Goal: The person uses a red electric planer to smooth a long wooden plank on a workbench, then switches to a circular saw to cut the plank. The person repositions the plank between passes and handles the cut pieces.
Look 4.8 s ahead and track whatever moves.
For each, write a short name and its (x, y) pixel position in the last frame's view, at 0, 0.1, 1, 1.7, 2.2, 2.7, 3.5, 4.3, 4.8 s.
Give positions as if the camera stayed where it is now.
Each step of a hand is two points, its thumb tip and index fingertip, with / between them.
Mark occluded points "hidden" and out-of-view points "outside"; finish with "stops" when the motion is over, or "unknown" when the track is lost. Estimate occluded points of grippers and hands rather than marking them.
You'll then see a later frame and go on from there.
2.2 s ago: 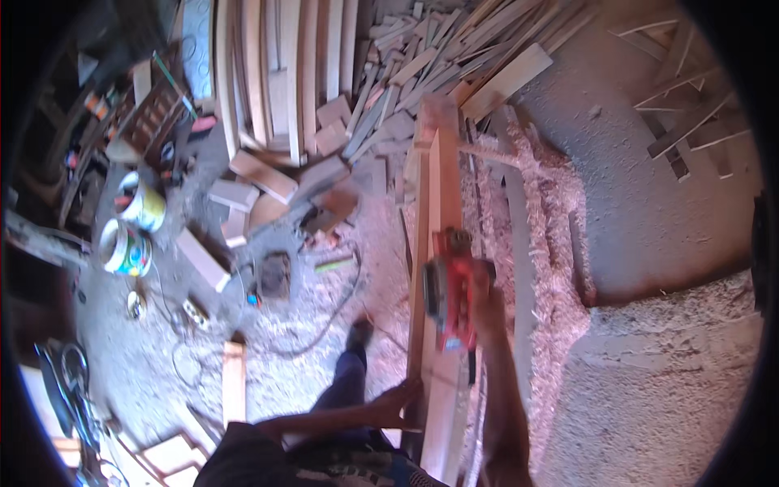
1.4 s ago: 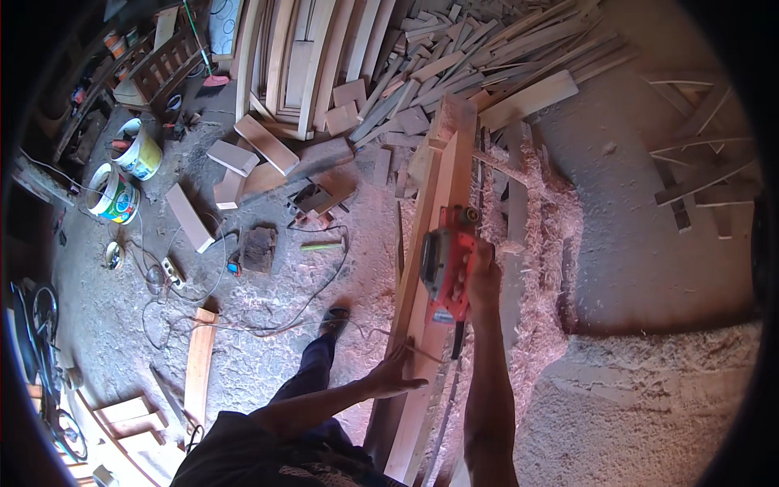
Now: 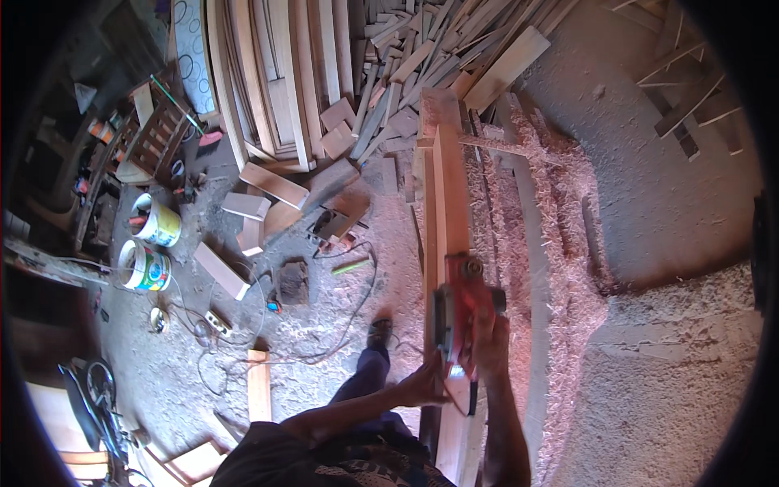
red electric planer: (464, 317) (463, 274) (455, 170) outside outside outside (354, 483) (359, 486) outside
planer power cord: (448, 392) (453, 357) hidden outside outside outside hidden hidden outside
left hand: (449, 402)/(445, 352) (454, 369)/(442, 318) (407, 319)/(400, 294) outside/(449, 475) outside/(347, 473) outside (304, 478)/(308, 474) (310, 481)/(312, 476) outside
right hand: (482, 306)/(469, 328) (479, 253)/(468, 280) (455, 175)/(450, 178) outside outside outside (338, 485)/(348, 482) (344, 486)/(351, 485) outside

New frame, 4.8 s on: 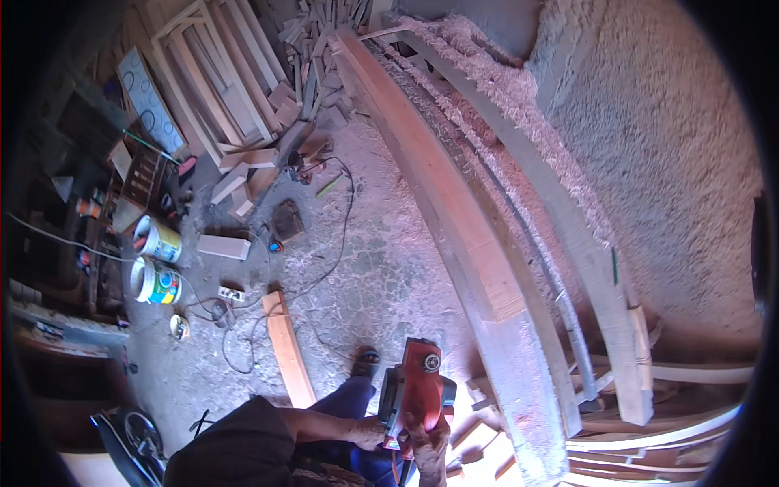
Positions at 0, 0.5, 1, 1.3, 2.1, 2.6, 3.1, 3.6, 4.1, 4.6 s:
red electric planer: (416, 392) (507, 349) (521, 317) (530, 343) (457, 180) (530, 317) (439, 145) (499, 285) (460, 212) (396, 92)
planer power cord: (394, 469) (492, 456) (523, 425) (533, 449) (466, 315) (525, 415) (444, 260) (487, 377) (461, 328) (418, 212)
left hand: (385, 443)/(387, 439) (465, 432)/(490, 411) (469, 411)/(467, 405) (459, 411)/(454, 404) (424, 352)/(419, 351) (465, 395)/(456, 391) (421, 329)/(417, 327) (441, 360)/(440, 351) (427, 347)/(426, 342) (423, 294)/(424, 290)
right hand: (410, 416)/(414, 411) (515, 377)/(517, 366) (546, 308)/(531, 327) (556, 348)/(538, 358) (458, 134)/(462, 170) (560, 315)/(546, 341) (440, 101)/(443, 131) (532, 261)/(517, 292) (477, 166)/(474, 202) (388, 50)/(396, 73)

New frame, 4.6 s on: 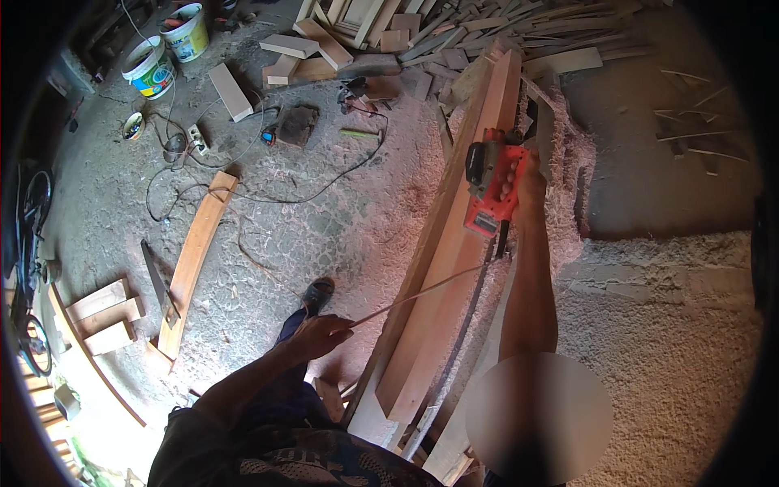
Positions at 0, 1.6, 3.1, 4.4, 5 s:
red electric planer: (495, 180) (506, 134) (424, 398) (495, 178) (506, 118)
planer power cord: (408, 297) (438, 215) (363, 431) (423, 253) (428, 288)
left hand: (350, 336)/(351, 329) (362, 278)/(362, 272) (313, 357)/(314, 353) (343, 263)/(339, 263) (460, 249)/(444, 220)
right hand: (534, 149)/(514, 166) (537, 107)/(519, 125) (450, 411)/(423, 411) (528, 159)/(505, 177) (531, 98)/(517, 115)

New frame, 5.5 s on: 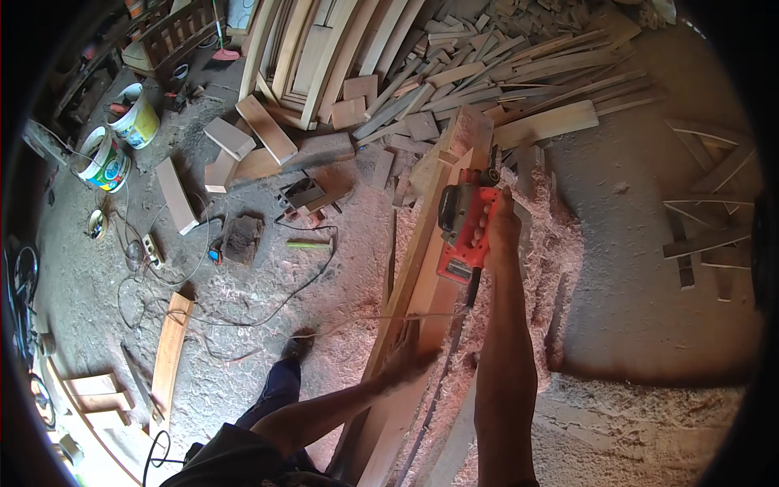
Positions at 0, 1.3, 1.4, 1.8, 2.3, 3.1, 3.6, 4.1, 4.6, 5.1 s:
red electric planer: (471, 224) outside outside outside (244, 486) hidden hidden (248, 476) (247, 474) outside
left hand: (440, 351)/(413, 312) (265, 423)/(264, 416) (253, 438)/(252, 429) outside/(236, 478) (192, 469)/(200, 458) (200, 464)/(203, 461) (206, 467)/(208, 464) (200, 464)/(204, 461) (200, 465)/(203, 463) (204, 477)/(218, 473)
right hand: (505, 186)/(484, 207) outside outside outside outside/(235, 484) (238, 472)/(249, 468) (240, 471)/(250, 466) (237, 473)/(245, 468) (233, 472)/(242, 468) outside

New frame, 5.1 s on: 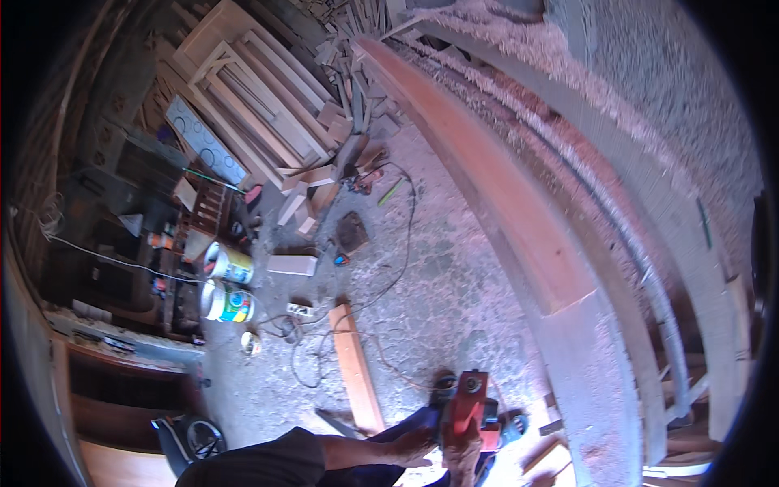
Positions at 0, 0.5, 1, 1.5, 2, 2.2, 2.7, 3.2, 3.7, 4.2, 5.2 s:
red electric planer: (470, 412) (449, 348) (424, 309) (372, 244) (368, 236) (376, 244) (383, 273) (414, 218) (554, 232) (559, 242) (459, 115)
planer power cord: (396, 369) (396, 369) (396, 369) (396, 369) (396, 369) (396, 369) (451, 394) (541, 424) (590, 400) (593, 407) (550, 315)
left hand: (434, 458)/(448, 437) (441, 422)/(446, 413) (388, 368)/(380, 352) (348, 306)/(348, 303) (321, 276)/(324, 277) (333, 290)/(334, 288) (360, 315)/(361, 314) (468, 404)/(487, 398) (485, 390)/(485, 385) (491, 385)/(497, 380) (485, 305)/(482, 313)
right hand: (449, 423)/(465, 416) (442, 391)/(458, 378) (417, 332)/(415, 301) (367, 251)/(374, 245) (366, 243)/(371, 238) (376, 252)/(379, 247) (367, 267)/(380, 270) (408, 255)/(426, 259) (568, 231)/(580, 256) (580, 225)/(579, 273) (445, 87)/(467, 122)

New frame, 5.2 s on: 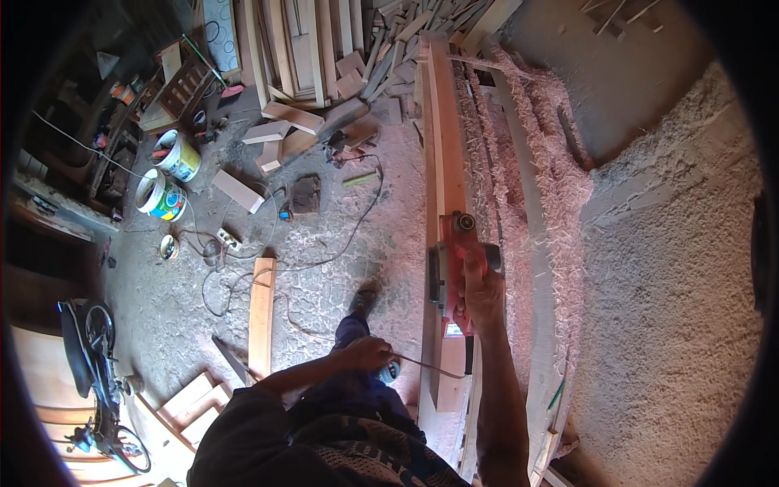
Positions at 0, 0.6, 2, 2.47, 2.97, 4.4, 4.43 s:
red electric planer: (460, 273) (455, 180) (448, 50) (464, 161) (459, 375) (454, 118) (455, 116)
planer power cord: (426, 365) (430, 306) (432, 142) (454, 257) (426, 412) (428, 209) (428, 209)
left hand: (393, 358)/(387, 358) (412, 315)/(410, 305) (458, 211)/(440, 180) (400, 210)/(415, 221) (410, 333)/(410, 343) (456, 230)/(440, 213) (459, 224)/(441, 207)
right hand: (469, 256)/(461, 270) (461, 153)/(454, 185) (448, 28)/(445, 44) (476, 134)/(471, 161) (466, 392)/(457, 397) (456, 93)/(452, 117) (457, 88)/(453, 112)

